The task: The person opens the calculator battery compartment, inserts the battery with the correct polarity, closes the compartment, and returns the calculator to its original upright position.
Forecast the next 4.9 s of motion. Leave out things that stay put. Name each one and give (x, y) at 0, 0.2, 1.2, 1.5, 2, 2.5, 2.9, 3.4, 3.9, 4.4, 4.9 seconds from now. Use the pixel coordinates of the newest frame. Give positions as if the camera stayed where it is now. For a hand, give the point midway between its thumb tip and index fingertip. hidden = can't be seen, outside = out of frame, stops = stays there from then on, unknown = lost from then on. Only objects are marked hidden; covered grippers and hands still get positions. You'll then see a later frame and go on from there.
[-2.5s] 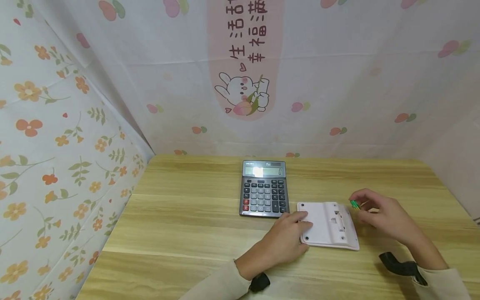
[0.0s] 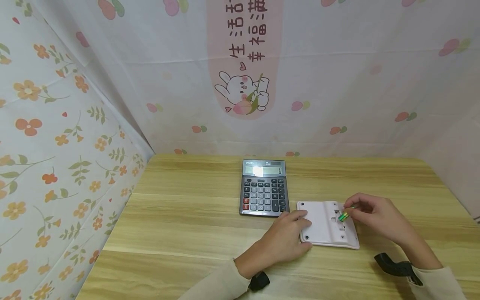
right hand: (349, 210) (347, 209) (340, 213) (339, 213) (340, 215) (343, 219) (343, 228) stops

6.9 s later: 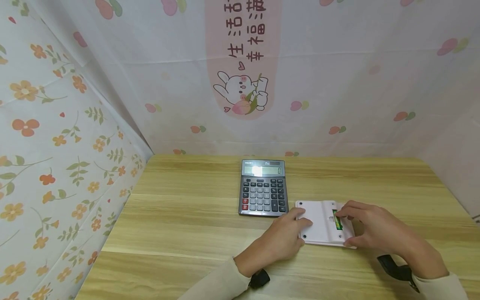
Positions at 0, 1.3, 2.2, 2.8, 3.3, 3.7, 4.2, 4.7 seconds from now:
right hand: (342, 233) (352, 224) (373, 215) (370, 218) (370, 218) (370, 218) (368, 217) (362, 216)

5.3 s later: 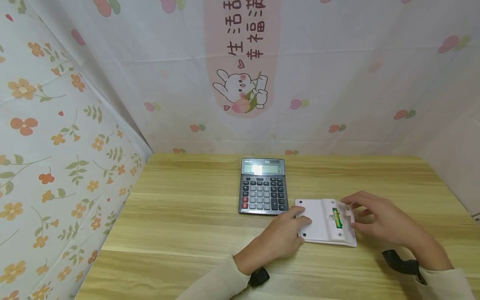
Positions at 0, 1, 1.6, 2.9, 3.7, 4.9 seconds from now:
white battery cover: (350, 214) (345, 217) (341, 217) stops
right hand: (348, 216) (340, 220) (340, 221) stops

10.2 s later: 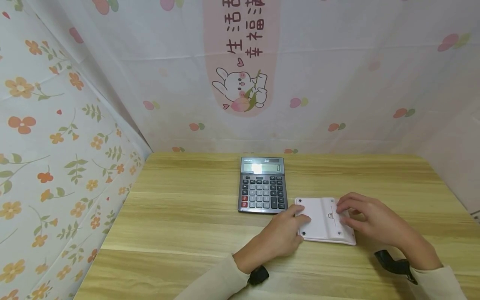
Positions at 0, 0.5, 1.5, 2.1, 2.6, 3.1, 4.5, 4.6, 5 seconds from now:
white calculator: (325, 220) (325, 220) (324, 220) (325, 219) (324, 219) (325, 219) (331, 216) stops
white battery cover: (336, 217) (336, 217) (336, 217) (336, 216) (335, 215) (334, 216) (336, 209) (336, 208) (336, 203)
right hand: (342, 219) (345, 217) (343, 209) (342, 207) (341, 207) (341, 207) (352, 200) stops

